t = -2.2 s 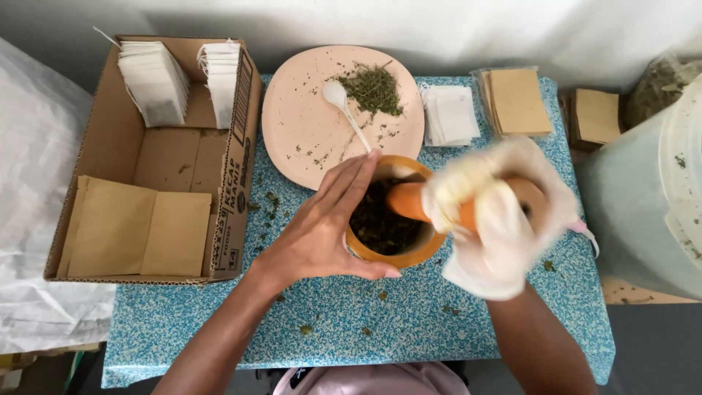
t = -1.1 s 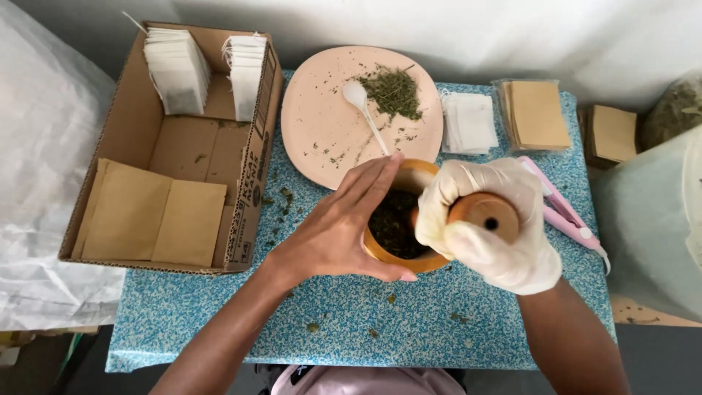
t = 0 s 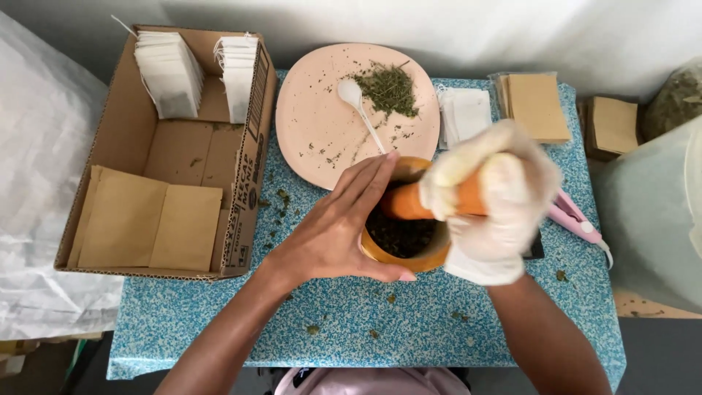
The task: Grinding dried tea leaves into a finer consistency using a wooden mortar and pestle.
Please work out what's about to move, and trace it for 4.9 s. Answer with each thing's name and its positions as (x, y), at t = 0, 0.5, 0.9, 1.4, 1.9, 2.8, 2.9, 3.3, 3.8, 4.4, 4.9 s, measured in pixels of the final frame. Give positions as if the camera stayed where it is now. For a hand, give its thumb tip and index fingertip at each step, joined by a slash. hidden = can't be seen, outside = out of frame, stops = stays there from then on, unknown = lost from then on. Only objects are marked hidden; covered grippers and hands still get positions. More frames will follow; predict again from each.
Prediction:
wooden pestle: (452, 195) (451, 187) (434, 180) (462, 197) (465, 205) (481, 217) (478, 226) (452, 194) (441, 174) (491, 215) (452, 171)
right hand: (492, 165)/(446, 178) (481, 147)/(452, 156) (472, 99)/(451, 141) (491, 140)/(467, 178) (469, 184)/(454, 191) (499, 197)/(476, 235) (516, 210)/(466, 231) (467, 161)/(439, 169) (483, 107)/(444, 138) (489, 205)/(461, 223) (488, 116)/(451, 144)

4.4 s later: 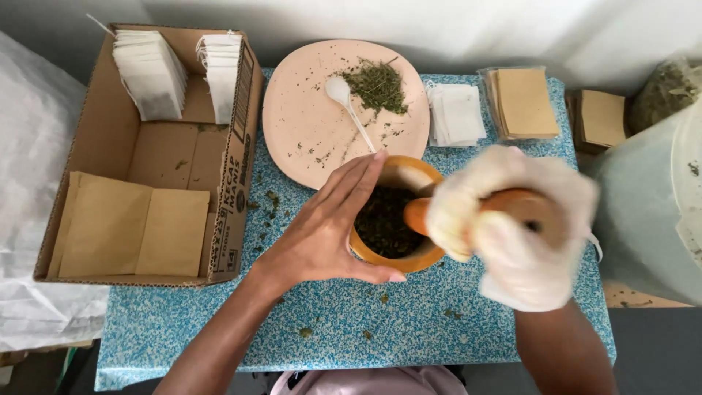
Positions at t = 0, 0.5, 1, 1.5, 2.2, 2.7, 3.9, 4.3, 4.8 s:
wooden pestle: (479, 218) (440, 172) (432, 203) (452, 235) (451, 196) (448, 207) (449, 222) (444, 202) (474, 208)
left hand: (401, 283)/(380, 157) (399, 282)/(381, 155) (399, 283)/(380, 155) (399, 283)/(378, 155) (400, 283)/(379, 155) (400, 282)/(378, 156) (400, 283)/(376, 156) (421, 283)/(368, 166) (402, 286)/(392, 177)
right hand: (477, 209)/(449, 227) (476, 116)/(439, 144) (449, 179)/(422, 190) (486, 236)/(438, 241) (486, 164)/(454, 178) (443, 184)/(438, 200) (454, 217)/(432, 229) (449, 168)/(441, 173) (511, 165)/(467, 178)

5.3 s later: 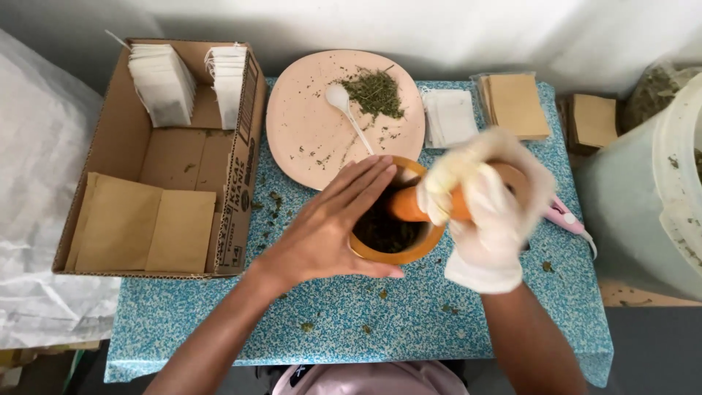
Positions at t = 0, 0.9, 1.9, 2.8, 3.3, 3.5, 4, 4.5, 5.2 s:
wooden pestle: (454, 199) (418, 181) (475, 191) (441, 199) (425, 201) (431, 205) (429, 202) (418, 198) (418, 203)
left hand: (399, 284)/(388, 169) (398, 292)/(381, 156) (406, 282)/(387, 160) (394, 279)/(399, 157) (397, 290)/(386, 164) (398, 284)/(390, 164) (396, 285)/(394, 156) (394, 289)/(370, 161) (395, 284)/(395, 161)
right hand: (472, 165)/(451, 176) (426, 138)/(424, 150) (510, 156)/(461, 185) (440, 156)/(430, 173) (445, 142)/(422, 185) (464, 153)/(436, 180) (454, 161)/(429, 182) (427, 157)/(410, 181) (436, 161)/(420, 183)

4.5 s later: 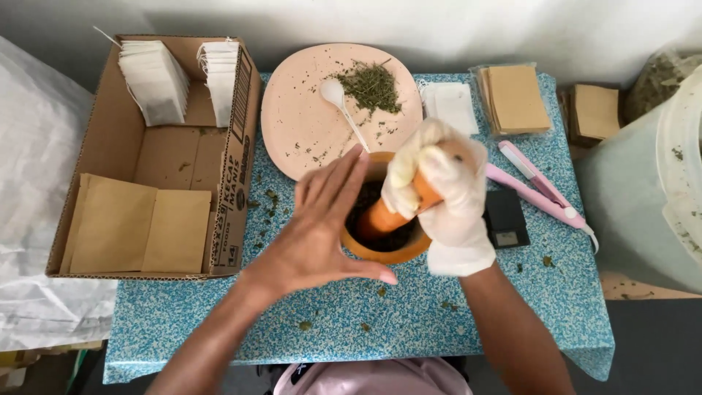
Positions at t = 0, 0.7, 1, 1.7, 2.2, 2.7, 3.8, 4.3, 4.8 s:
wooden pestle: (410, 194) (411, 200) (449, 207) (456, 207) (449, 210) (432, 213) (425, 197) (423, 192) (455, 195)
wooden mortar: (387, 208) (390, 213) (397, 215) (399, 216) (398, 218) (393, 222) (393, 222) (395, 217) (396, 216)
left hand: (391, 286)/(364, 156) (391, 282)/(389, 156) (402, 281)/(377, 163) (415, 282)/(382, 163) (396, 289)/(386, 162) (387, 294)/(392, 165) (394, 302)/(390, 163) (411, 291)/(379, 164) (401, 285)/(379, 157)
right hand: (418, 152)/(402, 177) (428, 156)/(412, 179) (495, 168)/(473, 180) (512, 168)/(477, 194) (490, 170)/(466, 196) (464, 182)/(445, 198) (437, 168)/(426, 181) (427, 163)/(424, 165) (480, 161)/(455, 178)

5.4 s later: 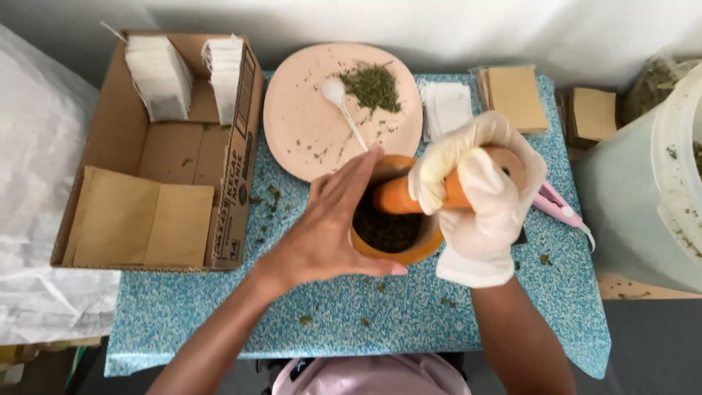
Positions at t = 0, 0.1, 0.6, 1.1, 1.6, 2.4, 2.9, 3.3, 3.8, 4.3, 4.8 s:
wooden pestle: (448, 187) (433, 180) (455, 181) (443, 185) (432, 182) (451, 171) (444, 176) (422, 175) (427, 189) (436, 186) (430, 184)
left hand: (401, 279)/(377, 150) (402, 279)/(375, 153) (409, 280)/(381, 159) (394, 282)/(372, 158) (391, 282)/(371, 165) (402, 275)/(371, 160) (399, 279)/(369, 165) (378, 282)/(378, 150) (389, 285)/(379, 153) (392, 284)/(379, 155) (394, 277)/(362, 157)
right hand: (465, 152)/(450, 162) (422, 147)/(423, 157) (483, 148)/(468, 156) (450, 154)/(441, 163) (423, 152)/(417, 164) (451, 137)/(434, 151) (438, 144)/(432, 161) (404, 145)/(409, 157) (409, 170)/(403, 174) (425, 163)/(416, 172) (413, 153)/(412, 163)

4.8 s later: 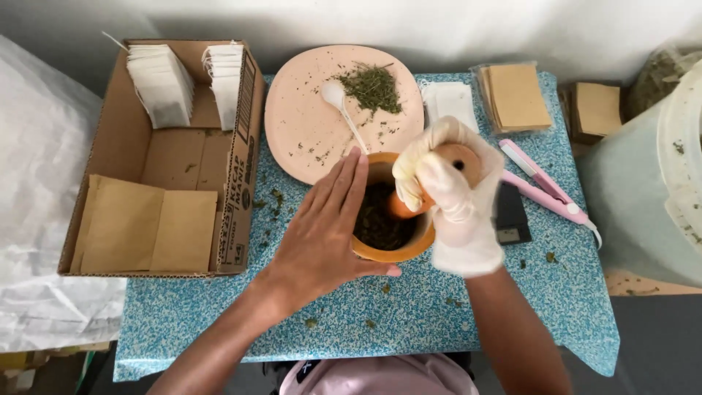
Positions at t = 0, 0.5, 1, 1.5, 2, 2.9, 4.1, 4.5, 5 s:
wooden pestle: (433, 184) (439, 183) (439, 175) (425, 186) (425, 191) (425, 170) (413, 151) (408, 182) (436, 179)
left hand: (399, 278)/(365, 158) (395, 278)/(366, 154) (396, 281)/(367, 148) (385, 282)/(374, 146) (382, 280)/(370, 148) (382, 277)/(370, 145) (385, 274)/(371, 148) (402, 280)/(363, 157) (382, 282)/(377, 145)
right hand: (415, 154)/(414, 164) (432, 150)/(416, 164) (440, 132)/(428, 149) (437, 148)/(420, 170) (421, 170)/(411, 177) (441, 137)/(430, 142) (439, 86)/(420, 116) (411, 131)/(399, 165) (461, 146)/(452, 150)

